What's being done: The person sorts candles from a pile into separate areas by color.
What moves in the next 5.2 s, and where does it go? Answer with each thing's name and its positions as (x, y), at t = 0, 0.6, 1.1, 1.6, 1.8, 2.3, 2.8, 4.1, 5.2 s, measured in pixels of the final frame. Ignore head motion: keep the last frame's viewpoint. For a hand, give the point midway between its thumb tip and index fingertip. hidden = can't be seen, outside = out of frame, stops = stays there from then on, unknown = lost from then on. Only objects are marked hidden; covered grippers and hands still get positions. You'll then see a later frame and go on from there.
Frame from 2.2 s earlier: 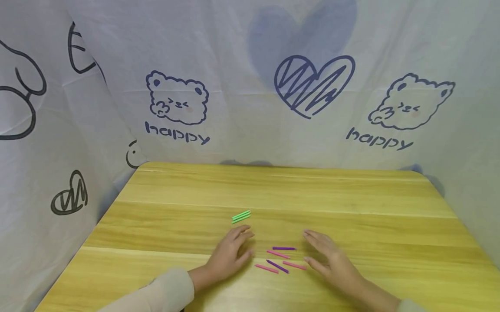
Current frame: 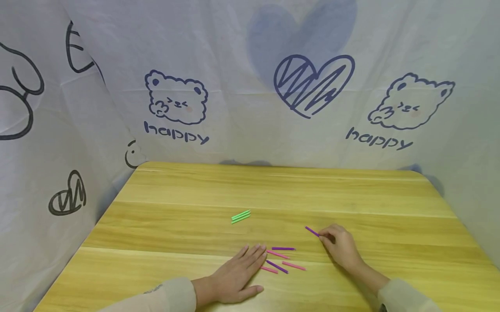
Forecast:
purple candle: (313, 232) (313, 228) (312, 223) stops
right hand: (314, 233) (313, 228) (313, 224) (311, 221) (311, 221) (311, 220) (313, 219) (294, 240) (287, 245)

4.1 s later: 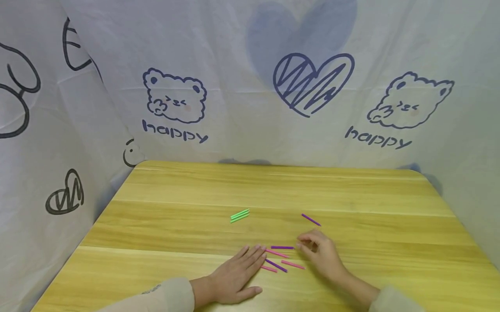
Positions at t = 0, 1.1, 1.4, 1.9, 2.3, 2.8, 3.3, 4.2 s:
purple candle: (282, 248) (282, 248) (282, 248) (282, 247) (285, 245) (288, 243) (292, 240) (298, 234)

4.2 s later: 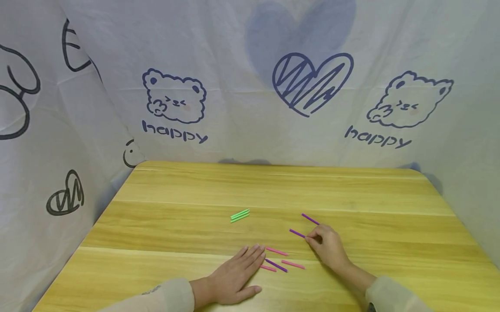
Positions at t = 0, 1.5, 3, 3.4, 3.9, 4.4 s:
purple candle: (298, 234) (308, 225) stops
right hand: (302, 235) (310, 228) (307, 230) (300, 238) (291, 249) (284, 258)

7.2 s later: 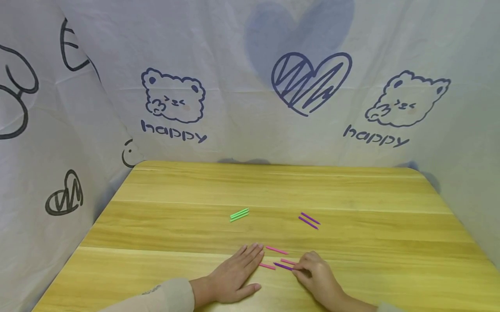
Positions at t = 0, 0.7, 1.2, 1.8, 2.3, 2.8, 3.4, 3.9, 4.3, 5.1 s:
purple candle: (284, 266) (291, 268) (297, 270) (304, 271) (309, 273) (315, 273) (319, 269) (318, 268) (317, 263) (314, 256)
right hand: (289, 265) (295, 267) (301, 269) (308, 270) (313, 272) (318, 273) (322, 271) (321, 267) (321, 264) (318, 257)

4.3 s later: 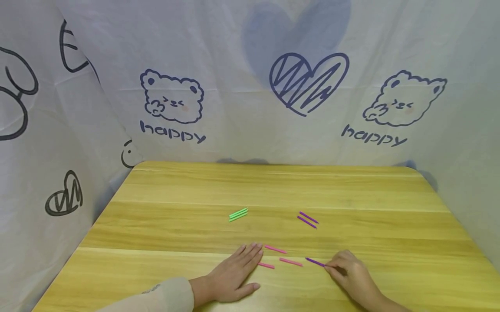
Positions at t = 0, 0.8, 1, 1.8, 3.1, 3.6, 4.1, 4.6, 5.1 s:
purple candle: (316, 262) (313, 255) (313, 253) (309, 245) (301, 233) (300, 229) (300, 226) stops
right hand: (319, 263) (317, 256) (316, 253) (312, 246) (305, 235) (302, 231) (302, 228) stops

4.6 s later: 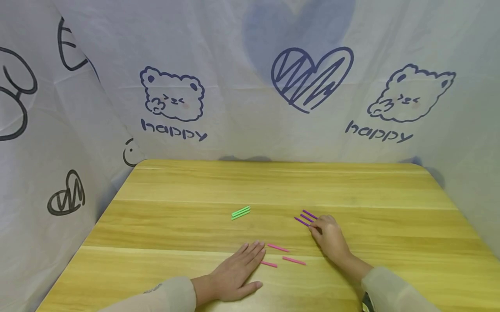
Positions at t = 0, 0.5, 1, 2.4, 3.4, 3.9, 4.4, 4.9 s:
right hand: (305, 224) (306, 223) (307, 230) (299, 252) (300, 253) (298, 254) (292, 257) (292, 261)

